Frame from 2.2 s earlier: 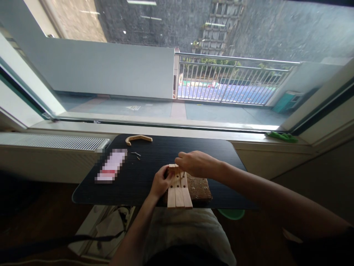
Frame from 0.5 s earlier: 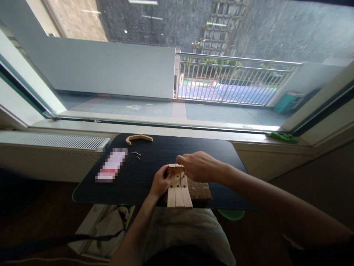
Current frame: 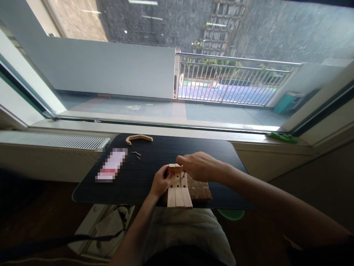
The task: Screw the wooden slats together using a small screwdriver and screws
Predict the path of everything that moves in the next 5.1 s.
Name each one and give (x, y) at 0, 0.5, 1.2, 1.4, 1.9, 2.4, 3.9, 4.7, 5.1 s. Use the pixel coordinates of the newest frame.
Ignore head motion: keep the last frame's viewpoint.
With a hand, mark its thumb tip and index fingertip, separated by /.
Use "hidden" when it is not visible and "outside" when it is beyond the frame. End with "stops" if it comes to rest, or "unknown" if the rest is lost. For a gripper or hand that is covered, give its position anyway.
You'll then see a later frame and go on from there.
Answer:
small black screwdriver: (184, 173) (184, 174) (184, 174) (183, 174) (183, 167) (184, 162) (187, 169) (187, 163) (187, 163)
left hand: (174, 171)/(174, 168) (174, 171)/(174, 168) (174, 171)/(174, 168) (174, 171)/(174, 168) (167, 167)/(168, 163) (188, 161)/(187, 160) (190, 162)/(193, 160) (192, 163)/(190, 157) (193, 163)/(186, 161)
right hand: (185, 168)/(182, 167) (182, 168)/(183, 167) (179, 165)/(183, 165) (179, 164)/(182, 165) (184, 161)/(185, 162) (185, 167)/(184, 168) (186, 171)/(180, 169) stops

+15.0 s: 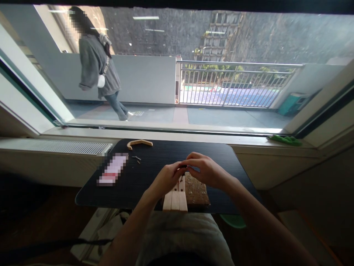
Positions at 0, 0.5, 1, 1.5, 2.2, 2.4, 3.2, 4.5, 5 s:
wooden slat assembly: (176, 191) (176, 191) (176, 191) (176, 191) (176, 191) (176, 191) (176, 191) (187, 192) (188, 188)
rough brown block: (196, 192) (196, 192) (196, 192) (196, 192) (196, 192) (196, 192) (196, 192) (207, 197) (207, 196)
left hand: (185, 168)/(187, 171) (185, 168)/(186, 172) (183, 174)/(182, 171) (184, 175)/(181, 175) (185, 173)/(181, 176) (184, 174)/(181, 178) (183, 175)/(182, 179) (192, 176)/(189, 180) (189, 169)/(187, 172)
right hand: (188, 168)/(177, 166) (187, 165)/(180, 168) (185, 167)/(181, 169) (184, 166)/(183, 166) (184, 164)/(186, 164) (184, 167)/(183, 166) (185, 168)/(181, 169) (190, 171)/(188, 173) (204, 170)/(202, 165)

